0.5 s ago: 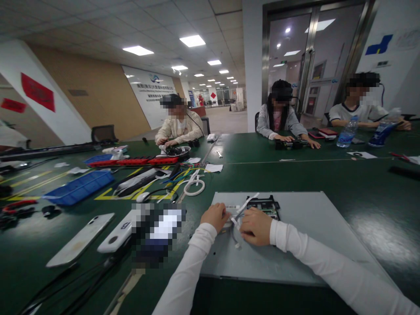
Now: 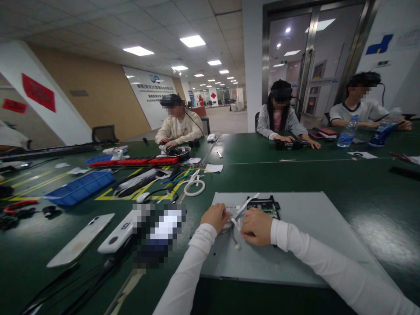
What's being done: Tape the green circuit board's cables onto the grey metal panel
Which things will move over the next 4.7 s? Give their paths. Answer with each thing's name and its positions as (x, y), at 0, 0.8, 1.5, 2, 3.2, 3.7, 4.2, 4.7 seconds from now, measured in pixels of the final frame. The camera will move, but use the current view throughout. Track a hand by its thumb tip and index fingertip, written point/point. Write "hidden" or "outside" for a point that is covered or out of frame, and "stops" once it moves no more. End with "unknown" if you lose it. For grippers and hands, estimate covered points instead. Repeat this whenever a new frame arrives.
right hand: (244, 238)/(246, 236) (249, 237)/(246, 238) (251, 236)/(244, 240) (251, 237)/(247, 242) (252, 237)/(247, 241) (251, 237)/(247, 241) (253, 237)/(249, 239) (290, 242)/(280, 231)

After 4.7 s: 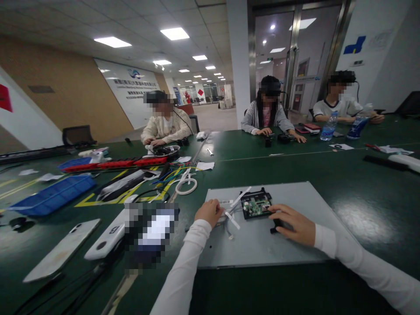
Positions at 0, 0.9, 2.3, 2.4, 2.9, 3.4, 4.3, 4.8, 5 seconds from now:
white tape strip: hidden (291, 233) (295, 212) (298, 205) (282, 193) (274, 206) (269, 215) (273, 214) (274, 215)
left hand: (222, 209)/(219, 210) (222, 208)/(219, 209) (222, 208)/(219, 209) (221, 208)/(219, 209) (221, 208)/(220, 208) (255, 214)/(256, 209) (260, 218)/(258, 219) stops
right hand: (280, 229)/(271, 219) (301, 235)/(288, 229) (299, 215)/(302, 220) (300, 211)/(299, 213) (295, 223)/(286, 194) (296, 239)/(279, 206) (289, 233)/(276, 216) (293, 222)/(283, 214) (291, 223)/(284, 210)

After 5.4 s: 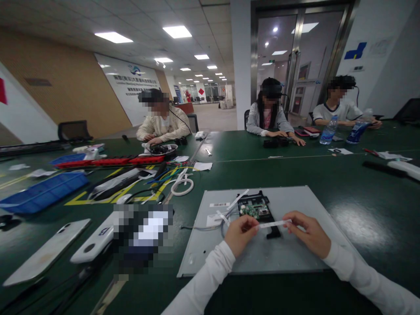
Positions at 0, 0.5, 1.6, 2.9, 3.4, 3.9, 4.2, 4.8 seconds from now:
left hand: (259, 228)/(258, 227) (257, 232)/(261, 230) (259, 236)/(266, 229) (256, 235)/(262, 228) (257, 235)/(265, 232) (258, 237)/(265, 232) (260, 238)/(267, 230) (261, 240)/(268, 231)

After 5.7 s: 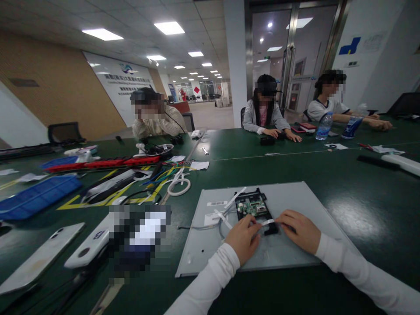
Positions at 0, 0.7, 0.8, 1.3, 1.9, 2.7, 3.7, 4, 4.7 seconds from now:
left hand: (259, 237)/(265, 228) (259, 237)/(265, 228) (259, 237)/(265, 228) (259, 237)/(265, 228) (259, 236)/(265, 227) (260, 237)/(265, 225) (255, 228)/(261, 226) (258, 227)/(263, 225) (259, 229)/(264, 227)

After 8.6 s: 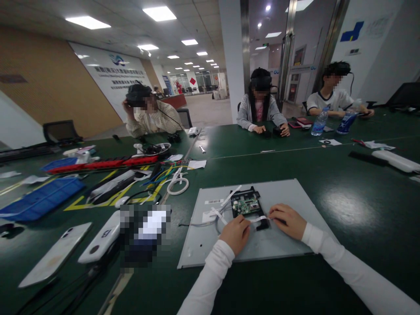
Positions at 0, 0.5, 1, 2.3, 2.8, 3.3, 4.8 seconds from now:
grey metal panel with green circuit board: (255, 219) (255, 219) (255, 219) (255, 219) (254, 220) (255, 220) (316, 229)
left hand: (249, 228)/(252, 226) (249, 228)/(252, 228) (249, 229)/(251, 229) (223, 216)/(223, 220) (256, 272)/(257, 240) (252, 271)/(255, 241) (229, 211)/(230, 206)
right hand: (276, 220)/(270, 220) (276, 221)/(269, 220) (277, 219)/(268, 215) (279, 213)/(276, 214) (282, 205)/(277, 197) (270, 185)/(271, 177) (256, 223)/(249, 212)

